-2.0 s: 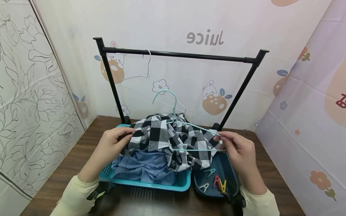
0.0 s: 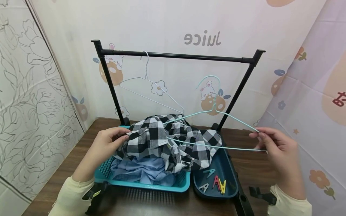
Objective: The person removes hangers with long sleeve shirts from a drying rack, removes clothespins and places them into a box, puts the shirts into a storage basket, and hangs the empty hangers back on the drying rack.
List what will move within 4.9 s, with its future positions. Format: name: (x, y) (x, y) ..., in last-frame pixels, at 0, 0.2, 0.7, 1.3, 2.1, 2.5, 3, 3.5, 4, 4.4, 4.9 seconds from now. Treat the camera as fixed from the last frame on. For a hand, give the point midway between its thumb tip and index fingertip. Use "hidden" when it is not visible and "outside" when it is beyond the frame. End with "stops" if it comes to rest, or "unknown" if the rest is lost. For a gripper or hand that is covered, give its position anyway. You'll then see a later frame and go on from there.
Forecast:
mint green wire hanger: (214, 125) (220, 124) (228, 121) (238, 107) (217, 85) (209, 85) (204, 92) (200, 93) stops
left hand: (133, 136) (133, 136) (133, 136) (136, 138) (140, 144) stops
right hand: (265, 132) (270, 132) (280, 132) (291, 125) (262, 93) (250, 90) (243, 97) (236, 104) (244, 101) (236, 114) (219, 134)

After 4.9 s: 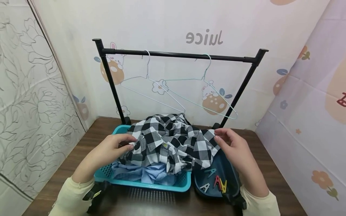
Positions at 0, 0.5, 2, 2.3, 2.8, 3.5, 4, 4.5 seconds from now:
black and white checked shirt: (171, 143) (170, 143) (166, 141) (166, 143) (164, 144) (162, 145) (159, 148) (160, 148)
left hand: (139, 145) (136, 141) (144, 141) (153, 155) (154, 162) (153, 155) (154, 125) (154, 129)
right hand: (220, 134) (211, 145) (167, 151) (164, 161) (161, 166) (160, 161) (179, 129) (182, 132)

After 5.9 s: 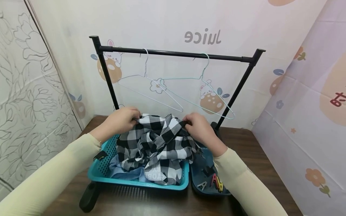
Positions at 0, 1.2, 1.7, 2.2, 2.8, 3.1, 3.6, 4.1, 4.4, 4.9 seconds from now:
black and white checked shirt: (156, 148) (160, 149) (157, 149) (156, 151) (155, 152) (153, 152) (151, 153) (146, 156) (147, 157) (148, 159)
left hand: (143, 121) (143, 166) (143, 167) (143, 150) (152, 141) (150, 145) (146, 143) (132, 150) (145, 159) (148, 154)
right hand: (189, 125) (168, 164) (165, 170) (171, 160) (192, 158) (185, 137) (182, 135) (165, 143) (164, 151) (164, 150)

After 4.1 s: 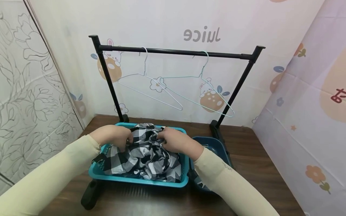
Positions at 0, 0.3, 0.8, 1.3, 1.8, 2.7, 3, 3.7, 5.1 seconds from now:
left hand: (132, 149) (145, 157) (148, 152) (146, 160) (140, 159) (140, 154) (138, 155) (143, 165) (132, 154)
right hand: (165, 142) (164, 149) (164, 148) (162, 163) (159, 164) (160, 161) (161, 160) (161, 170) (204, 157)

